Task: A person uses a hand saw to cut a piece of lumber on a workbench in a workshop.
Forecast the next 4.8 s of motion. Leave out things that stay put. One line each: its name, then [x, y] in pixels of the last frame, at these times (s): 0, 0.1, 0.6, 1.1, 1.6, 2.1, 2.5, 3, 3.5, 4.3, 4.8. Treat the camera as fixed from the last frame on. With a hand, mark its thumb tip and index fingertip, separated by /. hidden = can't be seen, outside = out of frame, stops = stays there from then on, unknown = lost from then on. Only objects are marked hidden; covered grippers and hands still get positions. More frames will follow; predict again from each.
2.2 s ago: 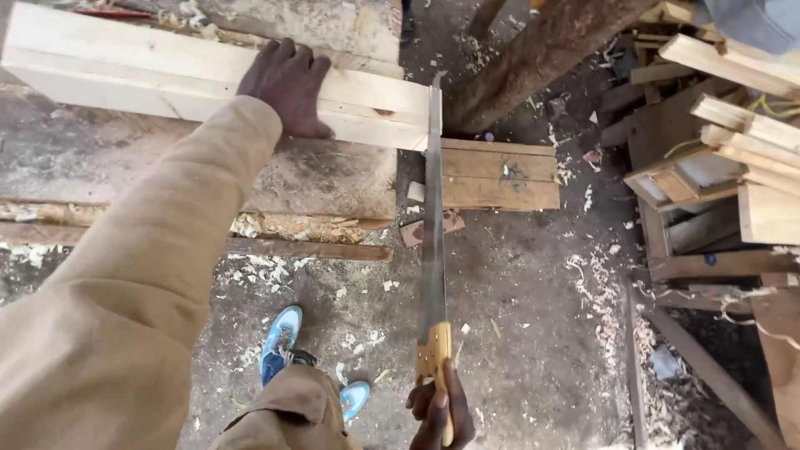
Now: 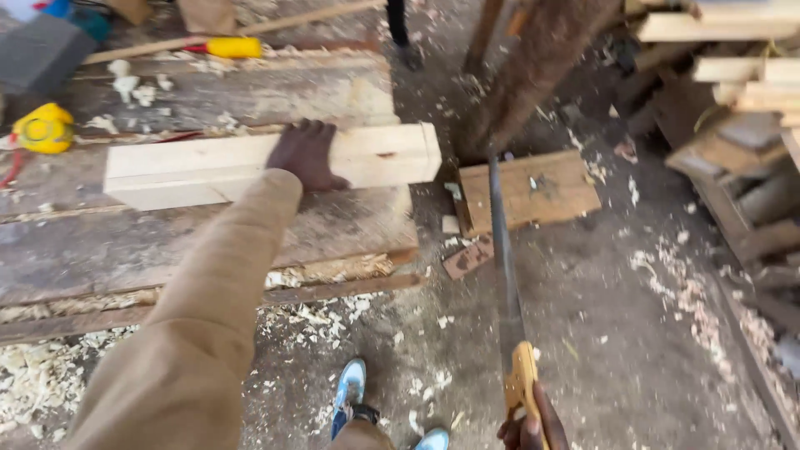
hand saw with wooden handle: [510, 306] [514, 318] [501, 335] [509, 357] [519, 371] [528, 375] [475, 285] [450, 262] [446, 227] [465, 252] [454, 242]
pale block of lumber: [272, 164] [272, 164] [289, 163] [297, 164] [308, 166] [288, 195] [270, 174] [260, 157] [261, 156] [279, 165] [280, 140]
left hand: [347, 187]/[332, 131] [351, 185]/[334, 127] [359, 184]/[339, 126] [359, 184]/[340, 130] [366, 186]/[347, 133] [360, 190]/[352, 156] [335, 194]/[333, 127] [342, 180]/[316, 124] [344, 177]/[316, 122] [348, 182]/[321, 119] [349, 176]/[325, 118]
right hand: [534, 420]/[536, 389] [535, 420]/[534, 387] [521, 416]/[519, 389] [526, 432]/[526, 405] [533, 445]/[534, 420] outside/[546, 421] [506, 404]/[510, 370] [480, 383]/[478, 353] [477, 335]/[472, 312] [496, 328]/[489, 307] [479, 360]/[480, 339]

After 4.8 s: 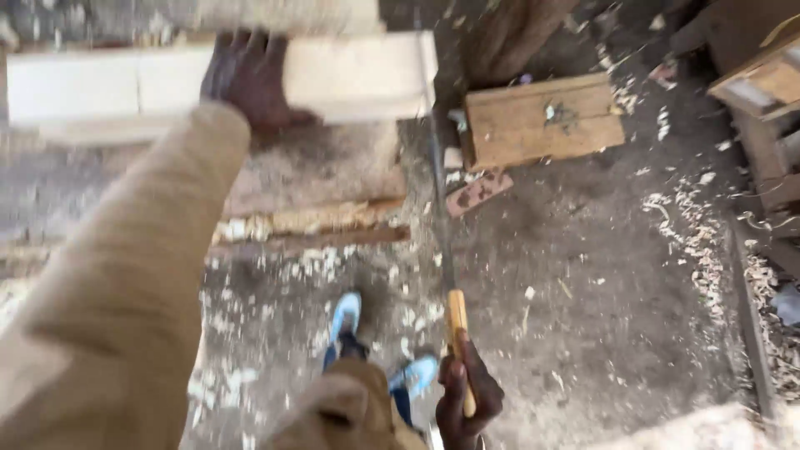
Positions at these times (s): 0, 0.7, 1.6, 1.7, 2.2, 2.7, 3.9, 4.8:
hand saw with wooden handle: [444, 225] [443, 185] [410, 71] [403, 93] [387, 175] [397, 181] [425, 179] [411, 66]
pale block of lumber: [222, 87] [233, 77] [228, 119] [210, 135] [177, 96] [197, 107] [226, 79] [219, 111]
left hand: [318, 133]/[282, 55] [316, 129]/[287, 45] [321, 155]/[286, 82] [306, 149]/[269, 78] [291, 138]/[253, 60] [294, 133]/[250, 59] [304, 131]/[265, 52] [310, 127]/[272, 41]
right hand: [464, 371]/[468, 344] [461, 329]/[466, 297] [433, 153]/[436, 123] [418, 165]/[424, 134] [414, 303]/[423, 271] [425, 310]/[431, 279] [464, 316]/[462, 286] [447, 148]/[441, 116]

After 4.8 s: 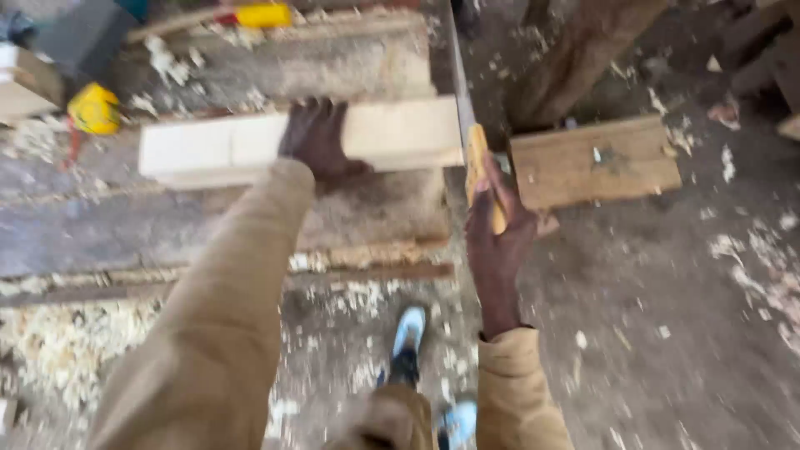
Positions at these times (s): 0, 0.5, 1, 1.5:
hand saw with wooden handle: [466, 112] [487, 112] [516, 270] [578, 333]
pale block of lumber: [300, 141] [309, 136] [311, 125] [312, 156]
left hand: [372, 156]/[347, 84] [372, 160]/[345, 89] [382, 156]/[353, 94] [386, 185]/[350, 135]
right hand: [494, 181]/[490, 153] [503, 204]/[504, 174] [549, 380]/[545, 349] outside/[614, 432]

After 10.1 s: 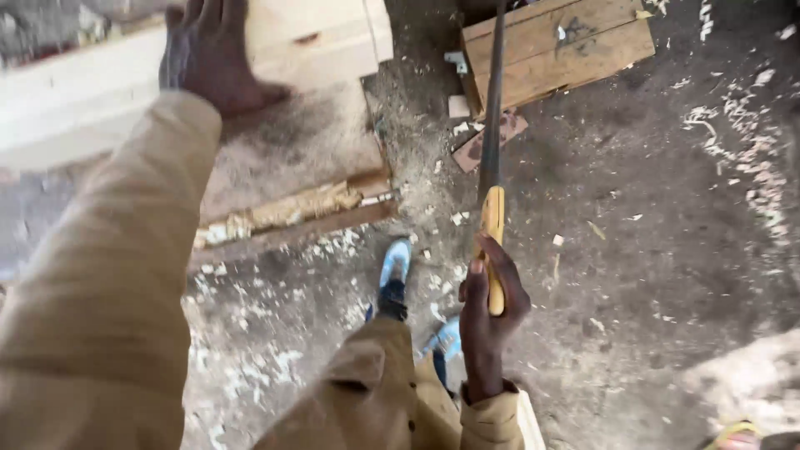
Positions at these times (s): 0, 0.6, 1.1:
hand saw with wooden handle: [491, 156] [397, 26] [408, 7]
pale block of lumber: [144, 69] [186, 56] [200, 33]
right hand: [475, 263]/[479, 240] [370, 39]/[386, 3] [369, 20]/[381, 18]

